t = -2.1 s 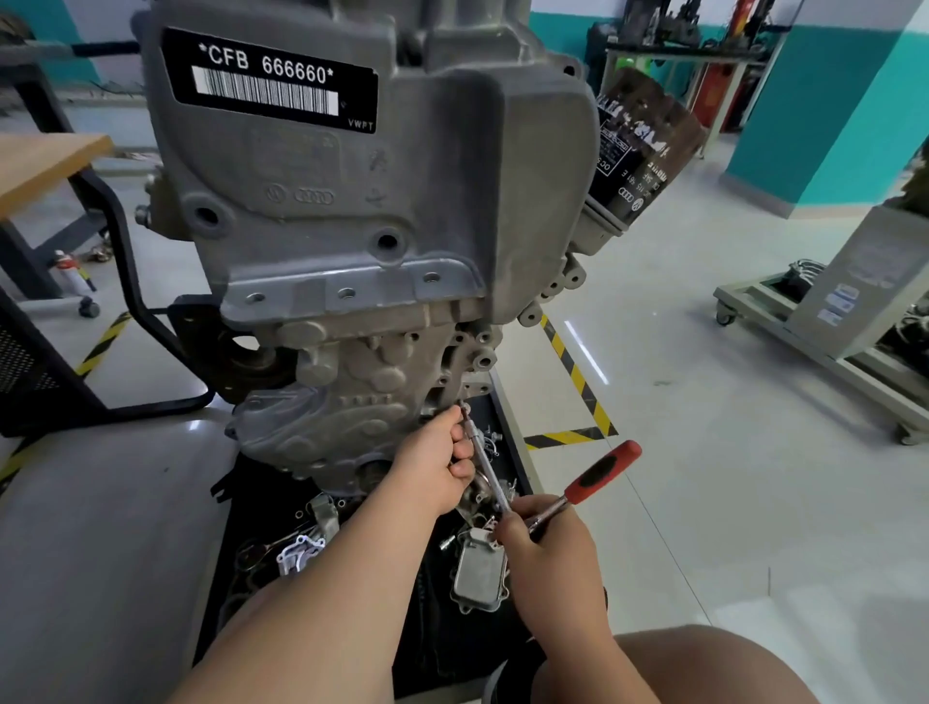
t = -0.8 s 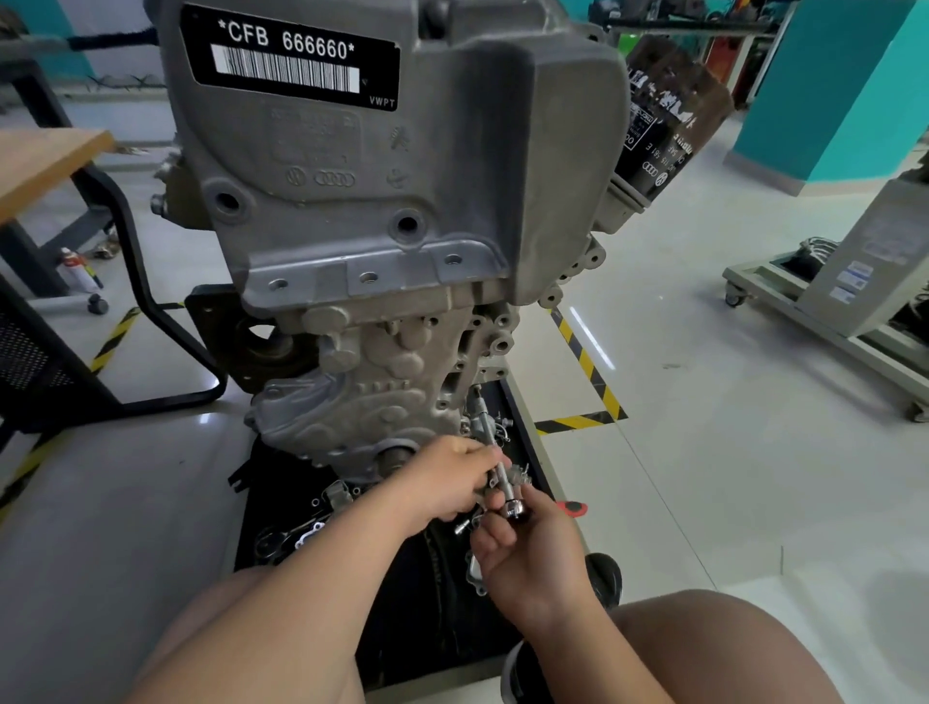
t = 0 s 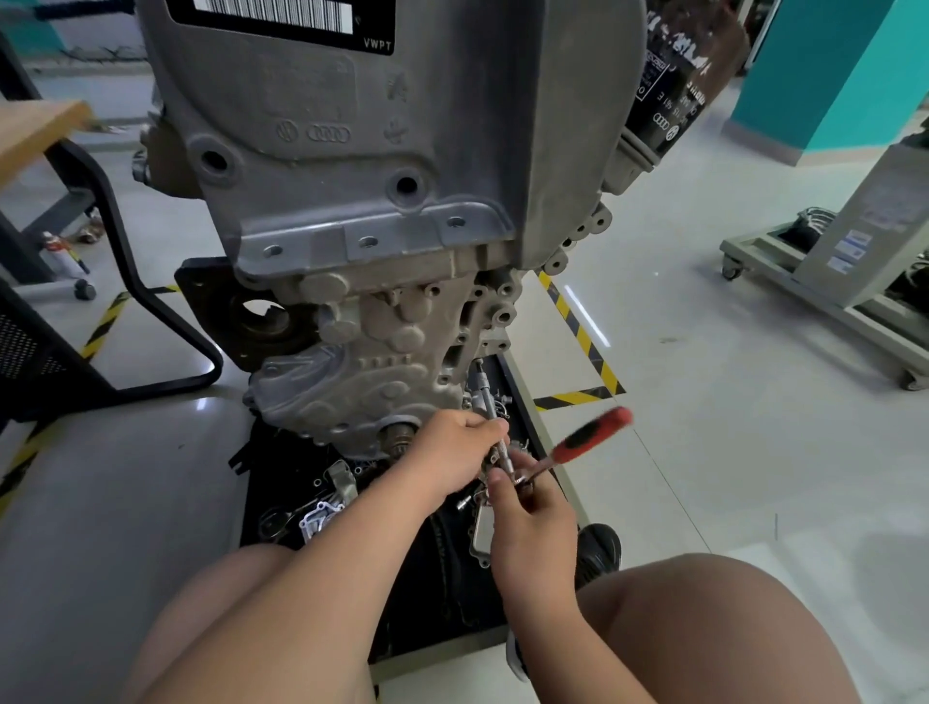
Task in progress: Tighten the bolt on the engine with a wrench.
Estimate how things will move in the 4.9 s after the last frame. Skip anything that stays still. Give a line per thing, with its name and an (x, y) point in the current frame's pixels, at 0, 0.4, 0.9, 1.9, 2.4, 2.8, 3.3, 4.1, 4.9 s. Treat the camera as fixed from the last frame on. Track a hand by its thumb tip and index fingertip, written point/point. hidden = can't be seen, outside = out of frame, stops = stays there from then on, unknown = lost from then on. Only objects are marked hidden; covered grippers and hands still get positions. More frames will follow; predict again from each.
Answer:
red-handled ratchet wrench with extension: (537, 467) (552, 477) (506, 481) (512, 480) (555, 472) (519, 483) (560, 466) (525, 472) (552, 471)
left hand: (501, 419)/(508, 444) (484, 404)/(500, 438) (499, 425)/(511, 446) (503, 417)/(513, 444) (504, 413)/(514, 441) (510, 422)/(516, 450) stops
right hand: (496, 468)/(491, 455) (522, 454)/(490, 485) (519, 455)/(482, 504) (528, 451)/(487, 492) (524, 449)/(485, 473) (532, 453)/(493, 483) (517, 463)/(498, 474) (542, 454)/(487, 498) (512, 458)/(487, 494)

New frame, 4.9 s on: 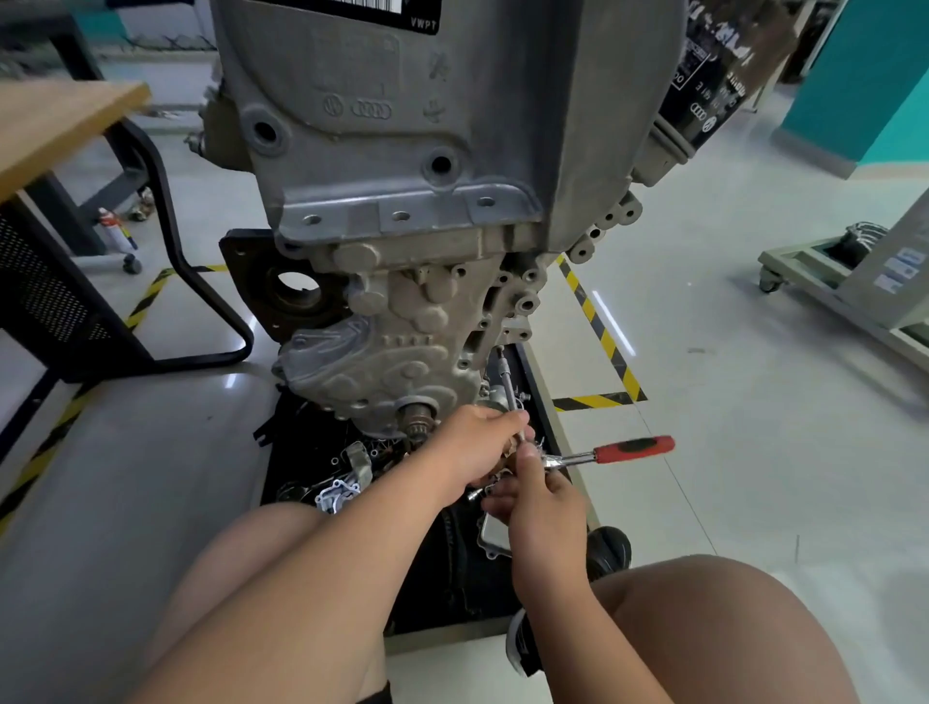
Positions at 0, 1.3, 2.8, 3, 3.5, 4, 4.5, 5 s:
red-handled ratchet wrench with extension: (563, 460) (528, 462) (556, 459) (558, 455) (518, 461) (562, 467) (561, 458) (564, 457)
right hand: (525, 444)/(497, 477) (545, 443)/(495, 487) (499, 446)/(506, 494) (505, 444)/(514, 492) (534, 440)/(487, 488) (532, 435)/(494, 472) (512, 436)/(497, 484) (523, 434)/(499, 475)

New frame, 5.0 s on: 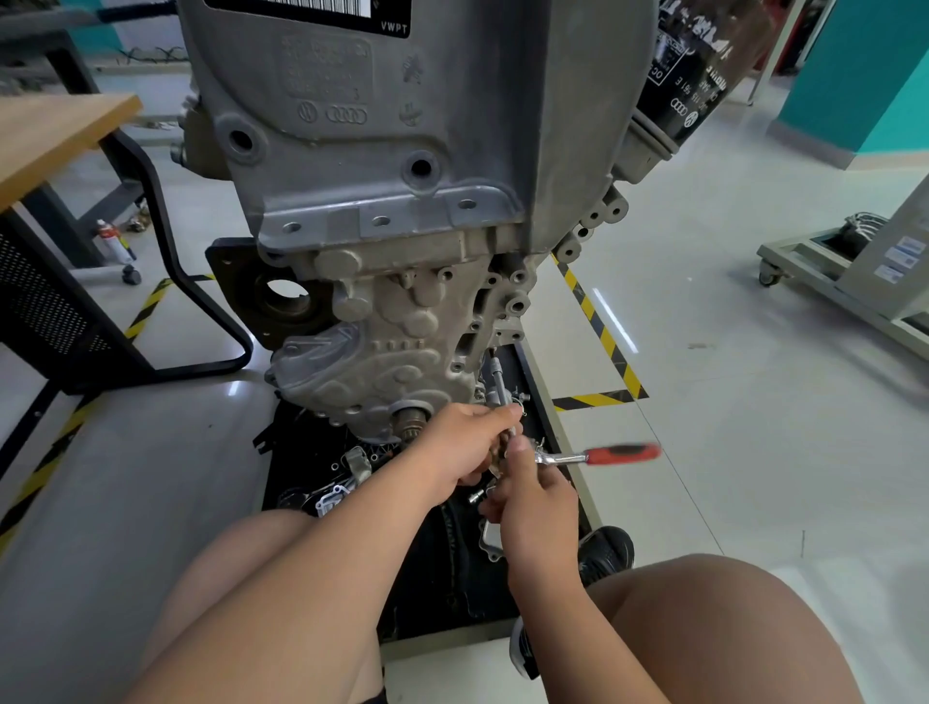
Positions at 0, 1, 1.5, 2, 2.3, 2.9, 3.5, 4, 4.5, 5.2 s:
red-handled ratchet wrench with extension: (559, 459) (524, 458) (554, 458) (523, 459) (556, 460) (516, 459) (558, 460) (551, 470) (513, 460) (510, 466)
left hand: (518, 406)/(520, 431) (523, 420)/(529, 442) (526, 426)/(509, 446) (516, 420)/(524, 437) (519, 421)/(512, 437) (518, 416)/(523, 440) (525, 416)/(515, 438) (523, 412)/(515, 439) (519, 417)/(518, 439) (516, 417)/(522, 441)
right hand: (517, 436)/(494, 478) (539, 437)/(488, 481) (501, 446)/(500, 482) (544, 441)/(498, 486) (512, 441)/(495, 485) (542, 445)/(489, 492) (507, 456)/(495, 464) (527, 444)/(488, 470) stops

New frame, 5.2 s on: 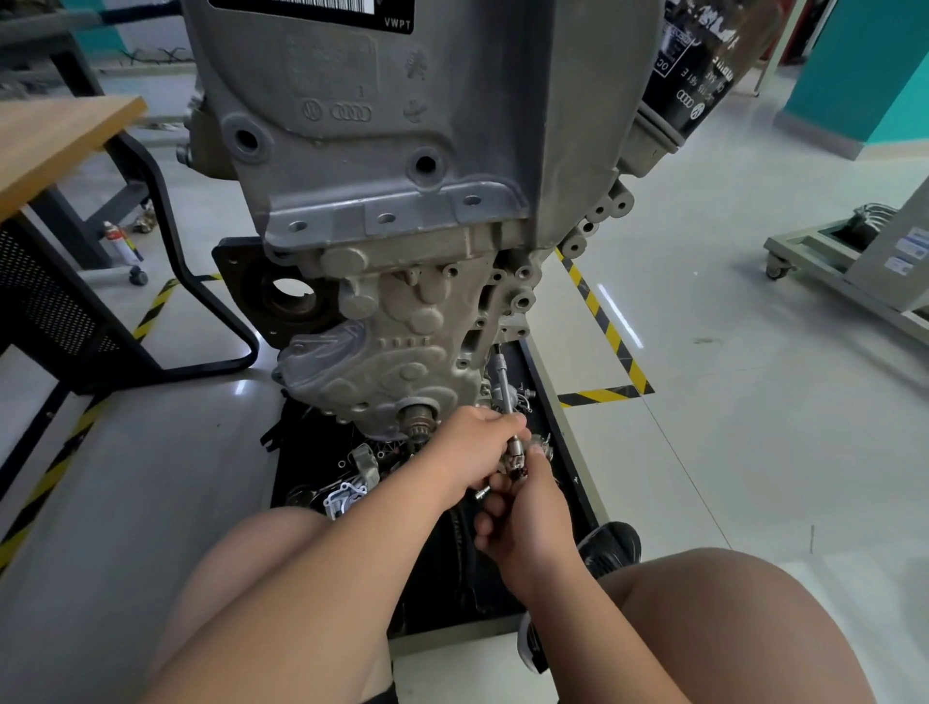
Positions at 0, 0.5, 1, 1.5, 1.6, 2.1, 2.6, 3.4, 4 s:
red-handled ratchet wrench with extension: (517, 462) (560, 455) (517, 459) (555, 445) (553, 444) (518, 455) (528, 449) (553, 451) (567, 450)
left hand: (522, 413)/(528, 437) (529, 413)/(527, 438) (522, 406)/(529, 438) (529, 404)/(529, 437) (528, 405)/(530, 437) (517, 400)/(529, 429) (517, 408)/(523, 434) (518, 406)/(524, 435) (502, 392)/(503, 422)
right hand: (527, 442)/(492, 486) (507, 445)/(518, 488) (530, 439)/(489, 453) (505, 445)/(517, 478) (505, 445)/(520, 476) (528, 434)/(495, 441) (490, 447)/(501, 462) (507, 439)/(496, 465) (531, 430)/(493, 447)

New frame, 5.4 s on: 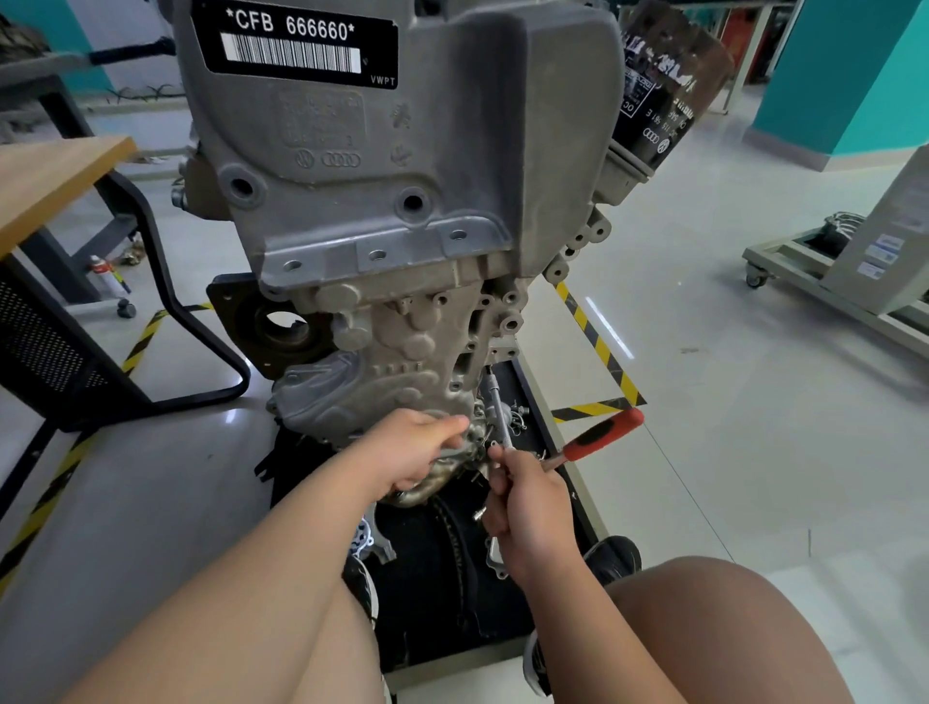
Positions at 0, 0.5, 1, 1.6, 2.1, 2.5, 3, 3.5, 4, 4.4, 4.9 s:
red-handled ratchet wrench with extension: (552, 463) (503, 468) (537, 460) (550, 463) (549, 489) (552, 495) (550, 498) (579, 488) (580, 465) (570, 457) (532, 450)
small dark bolt: hidden hidden hidden hidden (453, 427) (458, 426) (446, 402) (457, 387) (502, 351) (503, 342) (506, 341)
bunch of dark bolts: hidden hidden (458, 463) (453, 455) (446, 462) (441, 459) (428, 441) (436, 441) hidden hidden hidden
left hand: (464, 416)/(459, 446) (513, 420)/(517, 439) (475, 396)/(505, 425) (466, 423)/(477, 419) (462, 416)/(478, 413) (460, 418)/(472, 419) (444, 394)/(458, 398) (453, 383)/(465, 388) (495, 342)/(510, 347) stops
right hand: (498, 452)/(491, 467) (493, 465)/(494, 470) (489, 452)/(496, 473) (495, 457)/(493, 479) (512, 479)/(527, 501) (511, 487)/(531, 516) (507, 494)/(537, 521) (509, 494)/(493, 505) (515, 458)/(505, 471) (507, 449)/(509, 476) (514, 444)/(525, 472)

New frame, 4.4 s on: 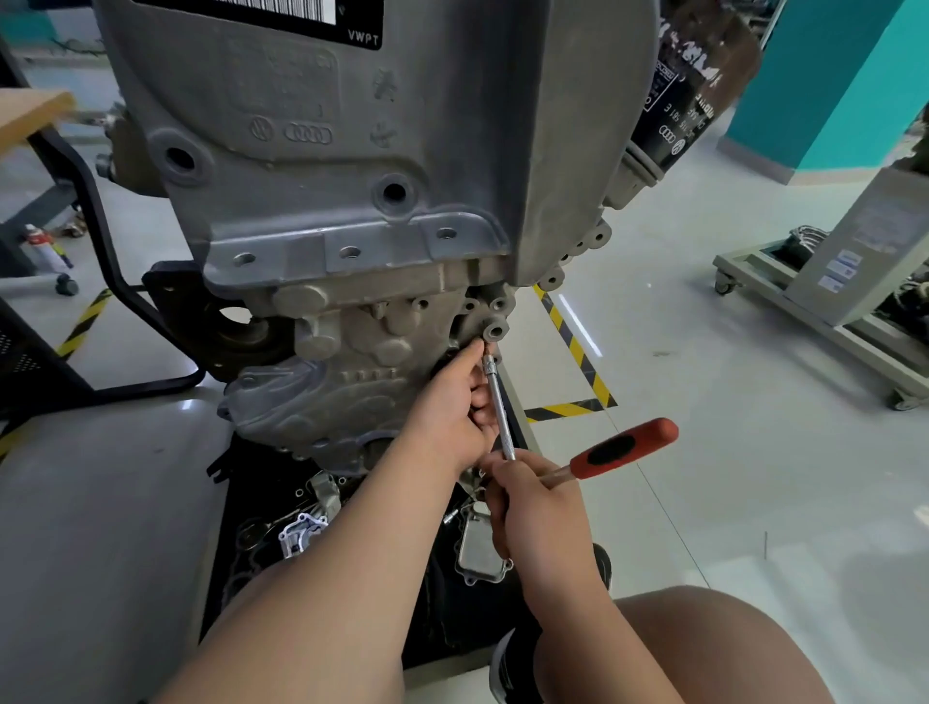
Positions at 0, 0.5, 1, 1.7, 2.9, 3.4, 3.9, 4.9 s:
red-handled ratchet wrench with extension: (555, 476) (515, 468) (547, 464) (555, 453) (562, 438) (571, 447) (524, 446) (578, 451)
left hand: (483, 345)/(495, 355) (484, 347)/(500, 353) (485, 346)/(497, 354) (491, 344)/(495, 361) (498, 372)/(519, 397) (515, 388)/(525, 426) (521, 382)/(525, 415) (517, 407)/(538, 440)
right hand: (489, 466)/(490, 497) (497, 464)/(508, 496) (519, 462)/(537, 494) (525, 455)/(529, 487) (497, 447)/(497, 472) (514, 432)/(501, 456) (503, 452)/(527, 436) (520, 449)/(511, 441)

